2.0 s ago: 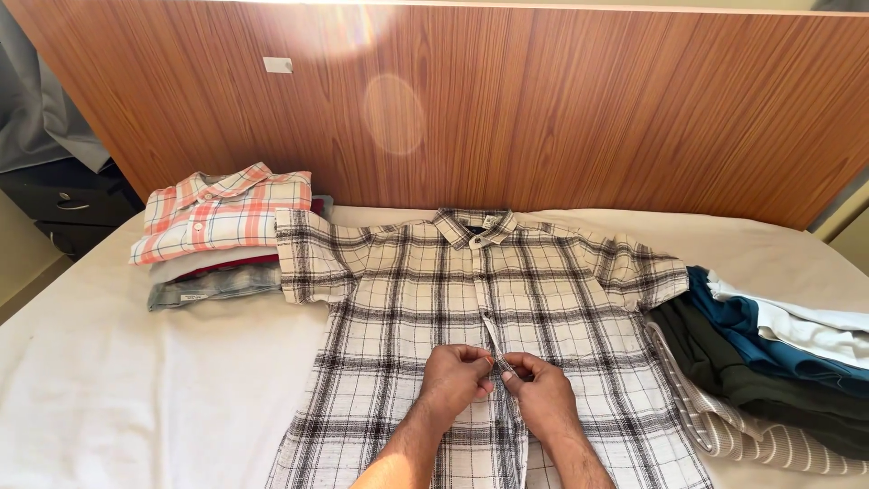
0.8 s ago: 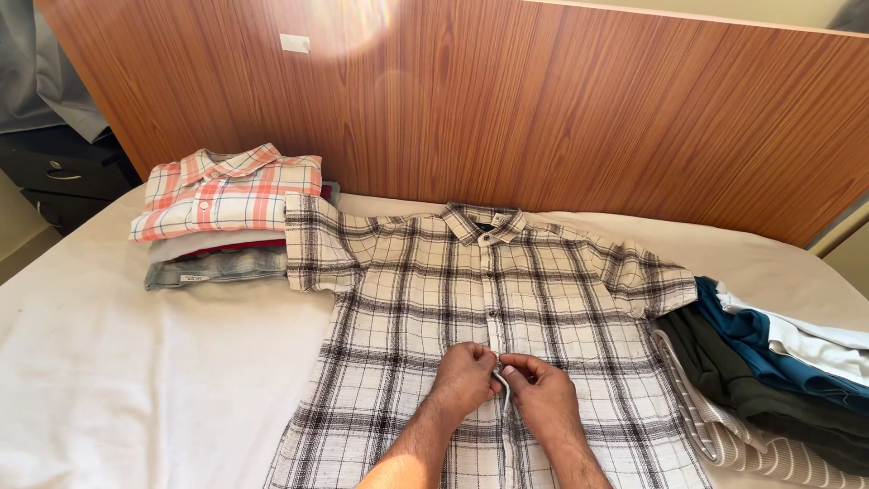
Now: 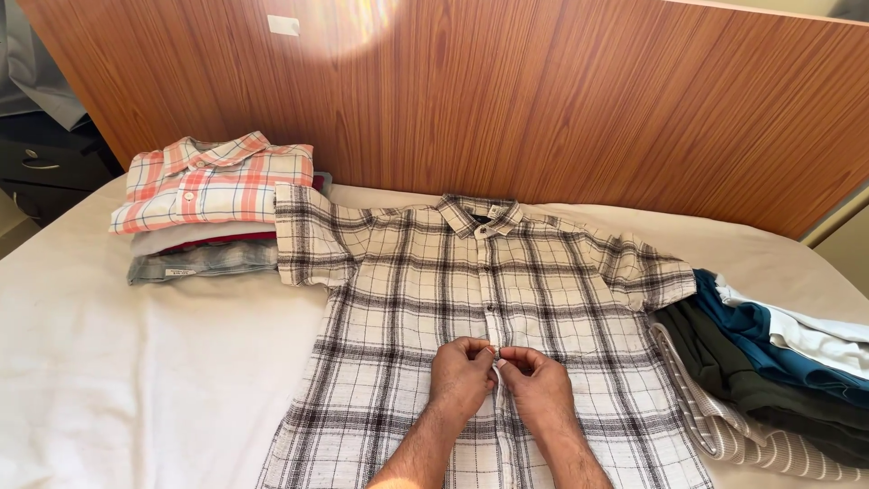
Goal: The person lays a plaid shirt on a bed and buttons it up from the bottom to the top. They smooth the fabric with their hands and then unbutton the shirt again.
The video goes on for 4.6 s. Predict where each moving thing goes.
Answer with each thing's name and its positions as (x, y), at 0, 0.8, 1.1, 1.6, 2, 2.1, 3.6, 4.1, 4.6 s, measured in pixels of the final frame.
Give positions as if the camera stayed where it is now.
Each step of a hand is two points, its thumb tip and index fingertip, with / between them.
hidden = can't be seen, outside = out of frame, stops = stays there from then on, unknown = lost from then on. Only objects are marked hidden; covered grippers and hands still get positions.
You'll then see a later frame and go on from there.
left hand: (491, 349)/(493, 352) (495, 354)/(494, 355) (495, 368)/(490, 365) (497, 419)/(480, 366) (507, 444)/(467, 388) (513, 447)/(465, 389) outside/(449, 439) unknown
right hand: (501, 364)/(501, 356) (512, 361)/(510, 357) (507, 364)/(507, 355) (490, 398)/(504, 363) (498, 409)/(509, 380) (504, 399)/(512, 382) (540, 468)/(575, 426) (529, 453)/(537, 415) (512, 401)/(506, 401)

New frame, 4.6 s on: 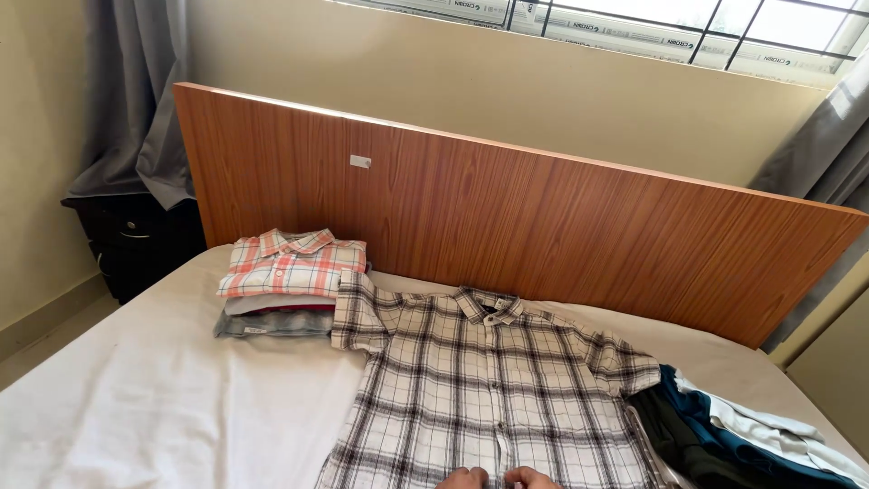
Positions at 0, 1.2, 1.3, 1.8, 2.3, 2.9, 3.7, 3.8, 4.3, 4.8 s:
left hand: (482, 482)/(478, 483) outside/(497, 488) outside/(496, 486) (498, 478)/(499, 479) (498, 480)/(499, 480) (494, 476)/(492, 479) outside/(503, 483) outside/(505, 478) outside/(497, 484) (446, 467)/(405, 419)
right hand: (516, 477)/(510, 478) outside outside outside/(517, 487) outside/(512, 484) (511, 483)/(512, 485) outside/(516, 463) outside/(518, 462) outside/(542, 467) outside/(578, 463)

